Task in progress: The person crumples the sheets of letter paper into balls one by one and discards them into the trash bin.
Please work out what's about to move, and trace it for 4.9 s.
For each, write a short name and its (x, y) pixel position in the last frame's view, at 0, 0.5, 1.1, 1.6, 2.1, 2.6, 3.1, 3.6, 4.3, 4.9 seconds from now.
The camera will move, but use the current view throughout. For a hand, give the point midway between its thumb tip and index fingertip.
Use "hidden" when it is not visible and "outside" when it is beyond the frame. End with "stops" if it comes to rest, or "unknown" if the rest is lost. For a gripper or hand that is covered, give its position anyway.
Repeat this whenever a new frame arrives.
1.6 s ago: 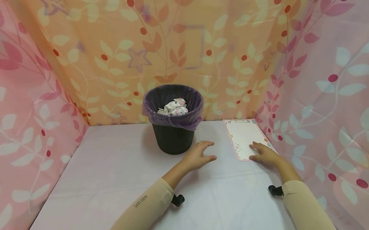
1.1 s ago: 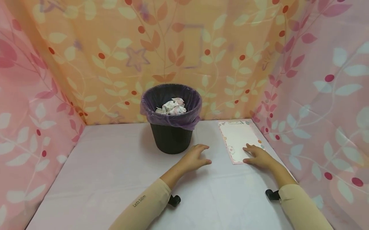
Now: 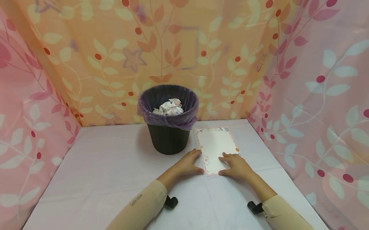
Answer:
white letter paper with pink decorated border: (218, 150) (214, 153) (213, 157) (213, 158) (213, 158) (213, 157) (214, 155) (221, 151) (221, 141) (198, 142)
left hand: (202, 162) (200, 165) (196, 169) (195, 171) (195, 171) (195, 171) (195, 168) (198, 152) (196, 149) (170, 149)
right hand: (219, 166) (214, 170) (223, 142) (223, 140) (222, 140) (227, 140) (229, 144) (241, 141) (246, 135) (224, 133)

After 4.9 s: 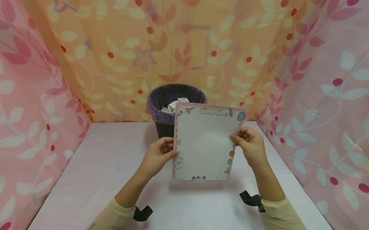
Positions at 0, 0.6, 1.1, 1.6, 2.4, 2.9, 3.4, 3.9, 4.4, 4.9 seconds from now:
white letter paper with pink decorated border: (205, 142) (187, 143) (185, 138) (184, 137) (182, 162) (187, 143) (185, 131) (180, 143) (178, 158) (191, 160)
left hand: (177, 148) (161, 147) (160, 146) (167, 152) (166, 147) (183, 156) (175, 154) (173, 158) (170, 156) (175, 150)
right hand: (232, 134) (214, 134) (218, 125) (195, 146) (193, 151) (195, 144) (188, 150) (184, 157) (181, 162) (197, 157)

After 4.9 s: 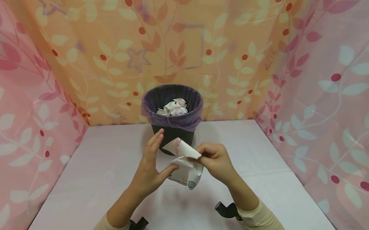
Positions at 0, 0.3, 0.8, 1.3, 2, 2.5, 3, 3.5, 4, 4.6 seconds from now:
white letter paper with pink decorated border: (186, 164) (181, 171) (171, 170) (175, 173) (177, 171) (172, 167) (180, 169) (175, 165) (175, 162) (177, 159)
left hand: (169, 153) (174, 161) (162, 159) (171, 159) (174, 164) (167, 160) (177, 162) (176, 161) (171, 159) (167, 155)
right hand: (192, 160) (184, 163) (183, 163) (182, 160) (179, 162) (175, 169) (181, 163) (176, 160) (172, 161) (183, 159)

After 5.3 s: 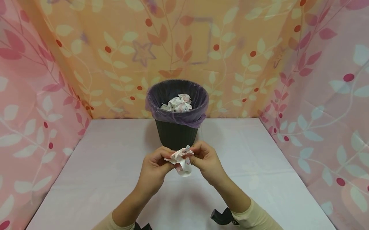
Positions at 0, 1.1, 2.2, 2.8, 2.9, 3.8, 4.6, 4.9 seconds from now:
white letter paper with pink decorated border: (182, 160) (180, 157) (172, 152) (173, 157) (175, 159) (177, 152) (178, 151) (179, 150)
left hand: (177, 163) (178, 158) (173, 151) (173, 153) (175, 155) (170, 153) (173, 150) (168, 143)
right hand: (186, 157) (181, 161) (177, 156) (177, 162) (179, 165) (180, 159) (182, 159) (182, 155)

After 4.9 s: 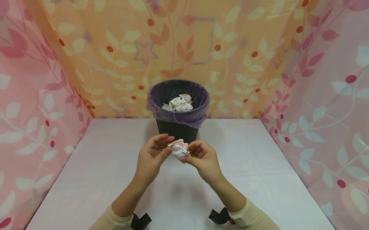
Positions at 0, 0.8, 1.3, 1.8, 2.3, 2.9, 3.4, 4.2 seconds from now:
white letter paper with pink decorated border: (179, 149) (178, 150) (179, 148) (182, 145) (188, 141) (200, 112) (198, 86) (189, 58)
left hand: (169, 143) (150, 110) (151, 99) (154, 97) (156, 98) stops
right hand: (183, 155) (181, 156) (183, 154) (186, 151) (192, 145) (204, 116) (204, 86) (192, 54)

